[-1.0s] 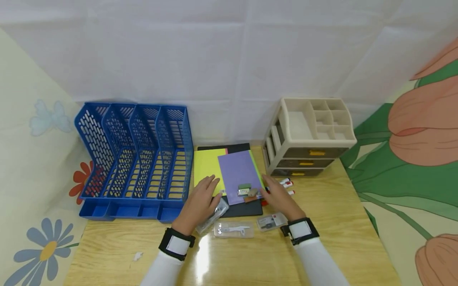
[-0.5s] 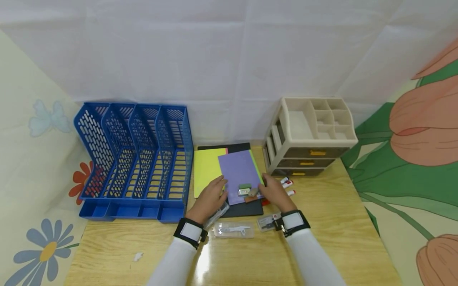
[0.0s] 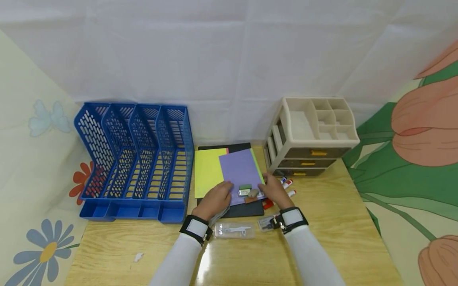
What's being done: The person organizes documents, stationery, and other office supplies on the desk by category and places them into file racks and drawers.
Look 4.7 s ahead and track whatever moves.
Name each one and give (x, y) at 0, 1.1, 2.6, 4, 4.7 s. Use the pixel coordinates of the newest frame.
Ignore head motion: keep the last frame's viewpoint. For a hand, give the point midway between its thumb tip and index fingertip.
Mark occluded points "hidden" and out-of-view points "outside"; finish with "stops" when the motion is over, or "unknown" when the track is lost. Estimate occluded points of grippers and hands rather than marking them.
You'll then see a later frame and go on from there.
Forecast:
purple notebook with green spine: (241, 176) (244, 166) (224, 162) (170, 153) (166, 149)
left hand: (241, 188) (235, 178) (224, 156) (174, 162) (171, 152)
right hand: (269, 180) (273, 169) (241, 187) (259, 196) (256, 193)

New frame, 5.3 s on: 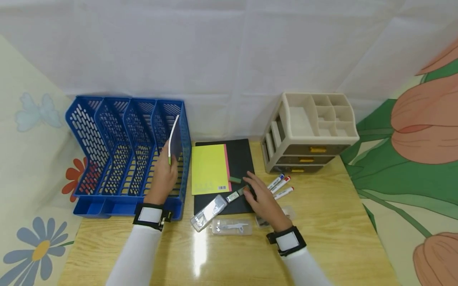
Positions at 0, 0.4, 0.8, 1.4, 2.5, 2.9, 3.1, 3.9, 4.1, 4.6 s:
purple notebook with green spine: (175, 143) (176, 144) (179, 148) (178, 154) stops
yellow notebook with pink spine: (211, 169) (211, 169) (211, 169) (211, 169) (211, 169) (211, 169) (211, 169) (211, 167) (213, 166) (220, 155)
left hand: (181, 145) (185, 144) (189, 147) (180, 155) (215, 175) (214, 176) (214, 179) (217, 181) (217, 179) (213, 159)
right hand: (253, 185) (248, 186) (247, 186) (247, 173) (243, 163) (239, 164) (238, 165) (234, 167) (235, 166) (240, 157)

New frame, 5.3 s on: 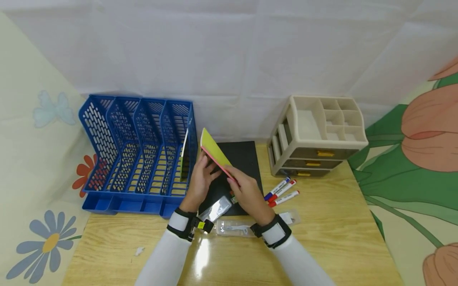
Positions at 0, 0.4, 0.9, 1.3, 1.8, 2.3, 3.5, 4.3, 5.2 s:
yellow notebook with pink spine: (216, 153) (216, 160) (209, 159) (196, 160) (169, 165) (147, 170) (163, 150) (176, 143) (181, 146)
left hand: (217, 150) (221, 156) (214, 165) (200, 168) (173, 174) (149, 177) (168, 150) (183, 141) (189, 146)
right hand: (235, 173) (229, 185) (235, 189) (252, 183) (269, 184) (275, 189) (271, 187) (259, 179) (263, 175)

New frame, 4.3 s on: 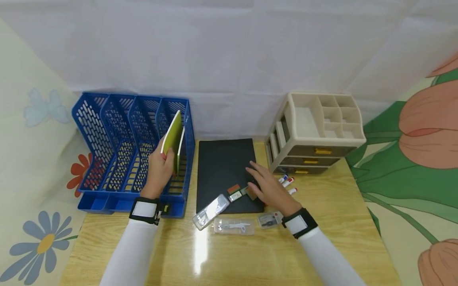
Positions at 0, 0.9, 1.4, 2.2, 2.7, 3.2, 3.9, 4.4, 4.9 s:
yellow notebook with pink spine: (172, 141) (178, 146) stops
black folder: (228, 176) (228, 176) (228, 176) (228, 176) (228, 176) (229, 174) (234, 171) (250, 163) (260, 157)
left hand: (179, 140) (186, 144) (180, 151) (214, 170) (222, 183) (226, 187) (230, 186) (227, 176) (223, 172)
right hand: (257, 177) (261, 173) (265, 171) (264, 175) (264, 178) (265, 175) (271, 176) (286, 164) (292, 155)

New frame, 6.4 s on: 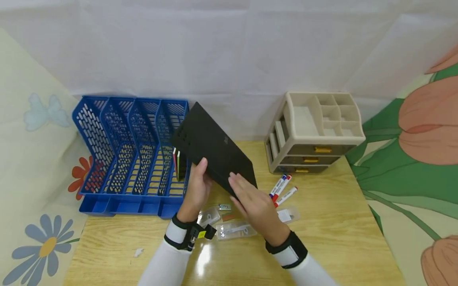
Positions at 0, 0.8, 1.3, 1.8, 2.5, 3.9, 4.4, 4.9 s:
black folder: (215, 151) (208, 147) (195, 143) (167, 156) (110, 176) (100, 144) (113, 134) (134, 141)
left hand: (218, 150) (213, 163) (192, 161) (158, 167) (97, 182) (101, 159) (114, 148) (138, 153)
right hand: (240, 189) (243, 195) (269, 191) (274, 188) (276, 188) (267, 189) (261, 194) (266, 196)

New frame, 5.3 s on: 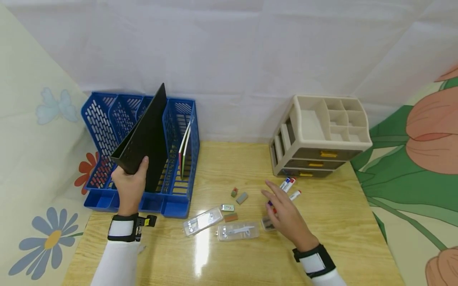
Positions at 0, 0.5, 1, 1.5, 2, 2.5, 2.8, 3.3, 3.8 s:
translucent gray drawer with yellow handle: (327, 154) (327, 154) (327, 154) (327, 154) (327, 154) (327, 154) (327, 154) (330, 159) (333, 168)
left hand: (153, 153) (159, 157) (151, 158) (140, 178) (198, 188) (220, 199) (223, 204) (228, 203) (228, 204)
right hand: (275, 198) (283, 200) (304, 186) (329, 171) (342, 160) (343, 154) (341, 156) (346, 167) (353, 182)

